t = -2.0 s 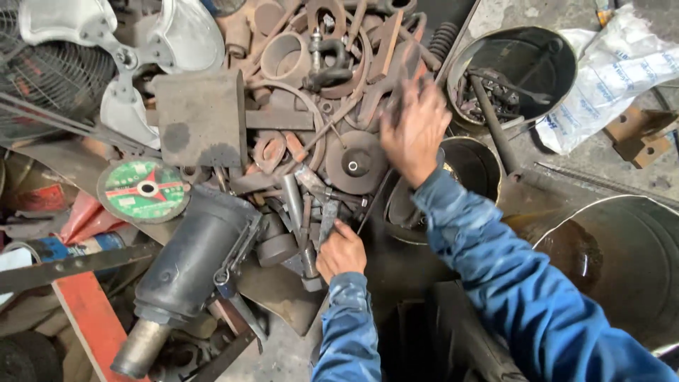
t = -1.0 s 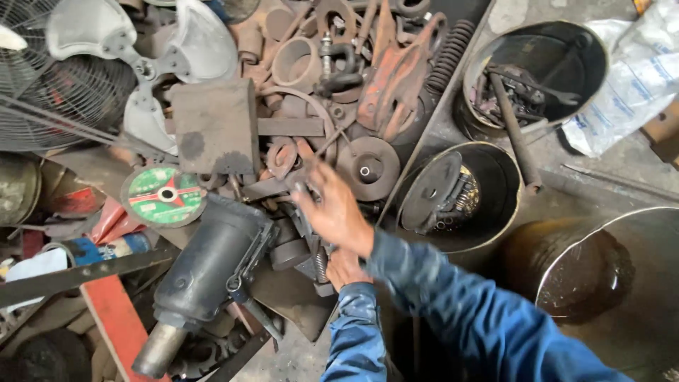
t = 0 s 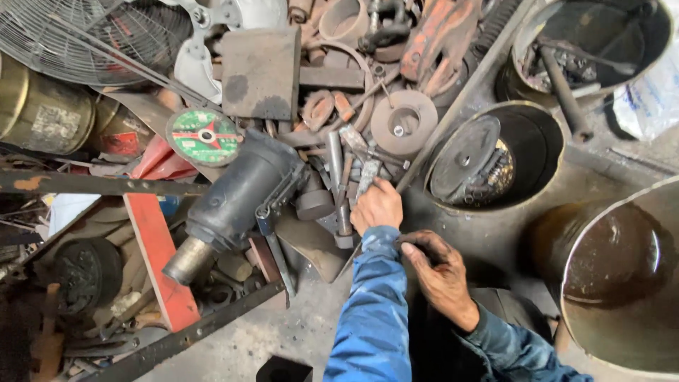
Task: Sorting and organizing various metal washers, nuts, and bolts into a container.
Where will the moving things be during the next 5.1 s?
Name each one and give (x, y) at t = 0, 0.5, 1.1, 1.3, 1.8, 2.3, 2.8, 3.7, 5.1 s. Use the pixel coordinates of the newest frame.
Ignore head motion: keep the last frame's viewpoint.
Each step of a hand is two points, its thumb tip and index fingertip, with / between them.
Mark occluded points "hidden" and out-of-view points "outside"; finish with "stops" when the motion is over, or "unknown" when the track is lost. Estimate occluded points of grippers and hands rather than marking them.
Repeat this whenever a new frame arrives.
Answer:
short dark bolt: (416, 244) (541, 358) (502, 358) (493, 372) hidden hidden hidden hidden hidden
small metal washer: hidden hidden hidden hidden hidden hidden (414, 337) (439, 345) (431, 346)
left hand: (377, 177)/(383, 201) (373, 178)/(368, 181) (399, 316)/(403, 313) (403, 322)/(406, 315) (407, 331)/(409, 329) (404, 330)/(409, 326) (409, 329)/(420, 328) (423, 338)/(438, 335) (419, 342)/(436, 338)
right hand: (406, 247)/(402, 244) (537, 367)/(529, 350) (495, 370)/(510, 368) (488, 377)/(489, 365) (467, 322)/(456, 307) (463, 328)/(461, 314) (458, 330)/(459, 328) (453, 351)/(451, 349) (484, 350)/(484, 339)

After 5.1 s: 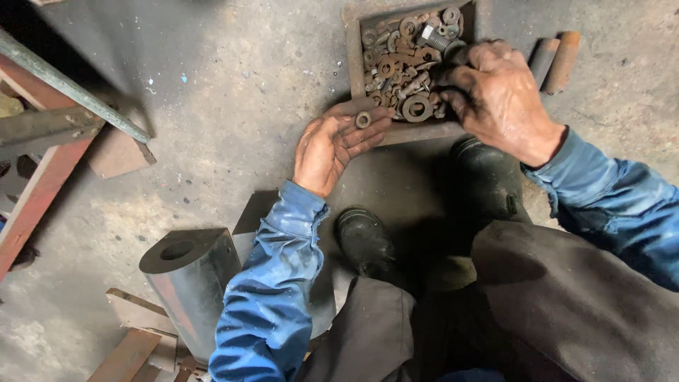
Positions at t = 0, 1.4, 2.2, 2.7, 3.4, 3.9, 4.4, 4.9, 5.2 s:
square metal box of nuts and bolts: (416, 70) (416, 70) (416, 83) (397, 95) (399, 92) (393, 96) (391, 92) (377, 97) (381, 95)
small metal washer: (363, 120) (338, 135) hidden hidden hidden hidden hidden hidden hidden
left hand: (343, 117)/(369, 106) (330, 111)/(345, 125) (346, 111)/(335, 124) (314, 96)/(320, 106) (322, 103)/(323, 109) stops
right hand: (446, 98)/(445, 80) (473, 78)/(481, 61) (452, 158)/(453, 155) (424, 138)/(405, 125) (424, 122)/(389, 123) (406, 134)/(374, 131) (414, 124)/(370, 116) (422, 151)/(423, 137) (411, 141)/(389, 122)

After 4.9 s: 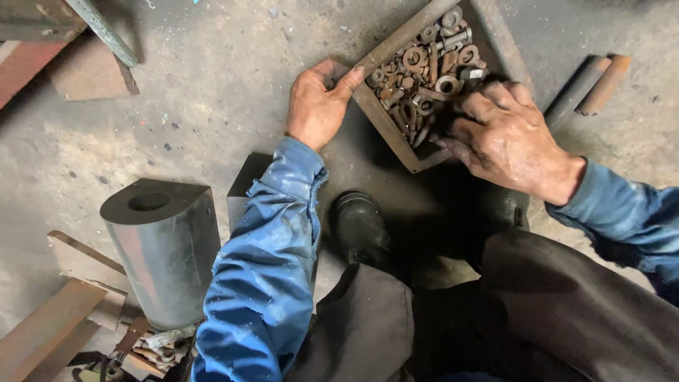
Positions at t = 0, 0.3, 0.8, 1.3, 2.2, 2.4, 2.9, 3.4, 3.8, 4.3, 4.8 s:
square metal box of nuts and bolts: (437, 80) (442, 79) (439, 82) (443, 80) (473, 93) (472, 94) (468, 95) (469, 93) (470, 96) (468, 94) (452, 93)
left hand: (360, 70)/(350, 78) (362, 71)/(349, 82) (363, 73)/(353, 82) (364, 76)/(350, 91) (390, 96)/(364, 110) (389, 97)/(365, 112) (389, 99)/(366, 107) (387, 100)/(357, 90) (390, 100)/(362, 91) (391, 107)/(369, 104) (387, 158)/(376, 148)
right hand: (450, 148)/(453, 134) (437, 136)/(419, 111) (442, 155)/(436, 136) (444, 168)/(433, 150) (504, 106)/(512, 94) (443, 126)/(432, 77) (456, 157)/(462, 148) (450, 146)/(444, 125) (514, 133)/(526, 126) (539, 116)/(563, 101) (548, 53)/(582, 4)

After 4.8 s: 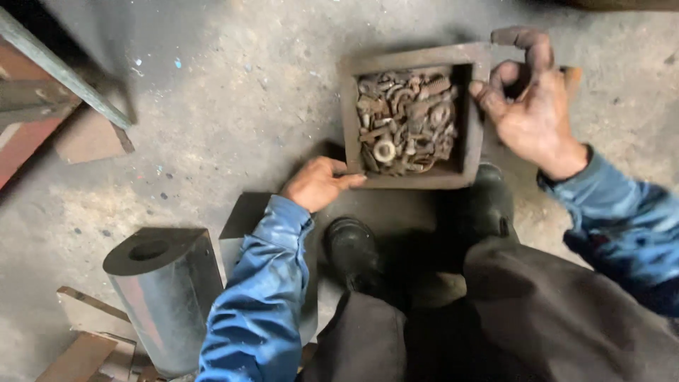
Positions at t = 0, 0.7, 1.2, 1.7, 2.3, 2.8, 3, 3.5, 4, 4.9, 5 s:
square metal box of nuts and bolts: (412, 117) (414, 105) (418, 106) (418, 100) (418, 100) (418, 100) (418, 100) (415, 106) (412, 101) stops
small metal washer: hidden hidden hidden (339, 150) (386, 145) (391, 153) (382, 145) (358, 125) (333, 105) (393, 119) (396, 119)
small metal lock washer: hidden hidden hidden hidden (400, 146) (394, 147) (384, 139) (358, 117) (331, 95) (384, 109) (386, 110)
left hand: (362, 181)/(354, 173) (374, 179)/(364, 179) (377, 181)/(365, 174) (326, 108)/(354, 137) (355, 103)/(387, 113) (369, 111)/(401, 131) (361, 98)/(383, 128) (363, 78)/(350, 89) (320, 98)/(342, 73) (389, 116)/(398, 96) (392, 116)/(399, 97)
right hand: (488, 73)/(506, 30) (482, 105)/(485, 97) (455, 112)/(446, 91) (450, 107)/(454, 95) (411, 150)/(415, 145) (430, 138)/(432, 139) (484, 118)/(489, 108) (477, 143)/(484, 135) (452, 132)/(451, 127) (450, 145)/(441, 131) (441, 149)/(437, 140)

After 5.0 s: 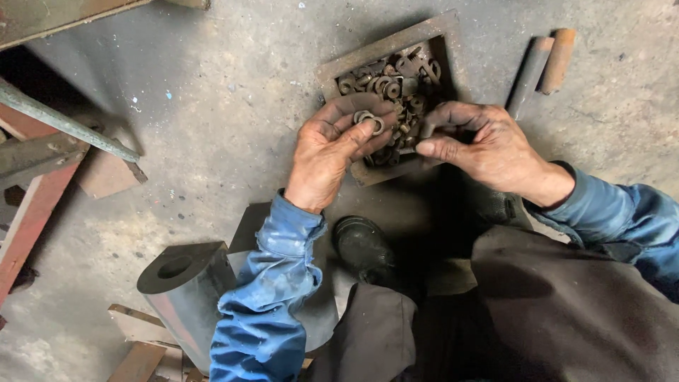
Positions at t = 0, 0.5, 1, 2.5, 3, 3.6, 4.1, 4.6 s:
square metal box of nuts and bolts: (394, 100) (394, 100) (394, 100) (393, 106) (407, 123) (410, 120) stops
short dark bolt: (426, 133) (401, 144) (405, 139) hidden hidden hidden hidden hidden
flat rusty washer: hidden hidden hidden hidden hidden hidden (420, 112) (421, 141)
left hand: (369, 124)/(374, 103) (386, 128)/(389, 102) (391, 138)/(389, 103) (334, 98)/(332, 100) (350, 180)/(338, 180) (348, 112)/(342, 118) (348, 110)/(342, 116) (347, 109)/(341, 122)
right hand: (425, 149)/(422, 138) (409, 160)/(409, 158) (413, 151)/(413, 157) (461, 110)/(455, 98) (482, 72)/(488, 65) (423, 125)/(435, 123) (432, 113)/(427, 110) (434, 138)/(428, 142)

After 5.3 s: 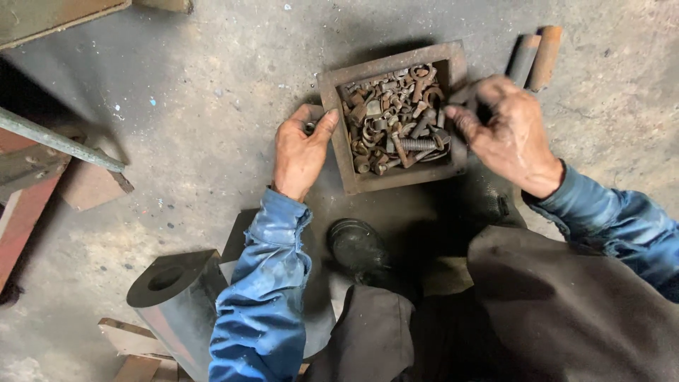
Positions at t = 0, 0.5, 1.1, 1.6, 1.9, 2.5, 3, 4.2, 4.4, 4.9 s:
square metal box of nuts and bolts: (396, 117) (397, 140) (383, 126) stops
small metal washer: (310, 127) hidden hidden hidden hidden hidden hidden (317, 179) stops
small thick washer: hidden hidden hidden hidden (379, 139) (393, 181) hidden (327, 148) hidden hidden
left hand: (335, 113)/(333, 112) (337, 144)/(331, 141) (319, 134)/(308, 151) (317, 132)/(309, 132) (332, 138)/(335, 131) (381, 187)/(383, 178) (360, 162)/(355, 194) (295, 141)/(328, 144) (294, 144)/(317, 141) (313, 145)/(323, 144)
right hand: (458, 104)/(472, 108) (468, 128)/(489, 133) (445, 98)/(453, 92) (384, 127)/(408, 128) (384, 135)/(386, 134) (403, 176)/(398, 181) (393, 180)/(393, 177) (384, 106)/(389, 103) (402, 106)/(405, 110) (399, 105)/(411, 99)

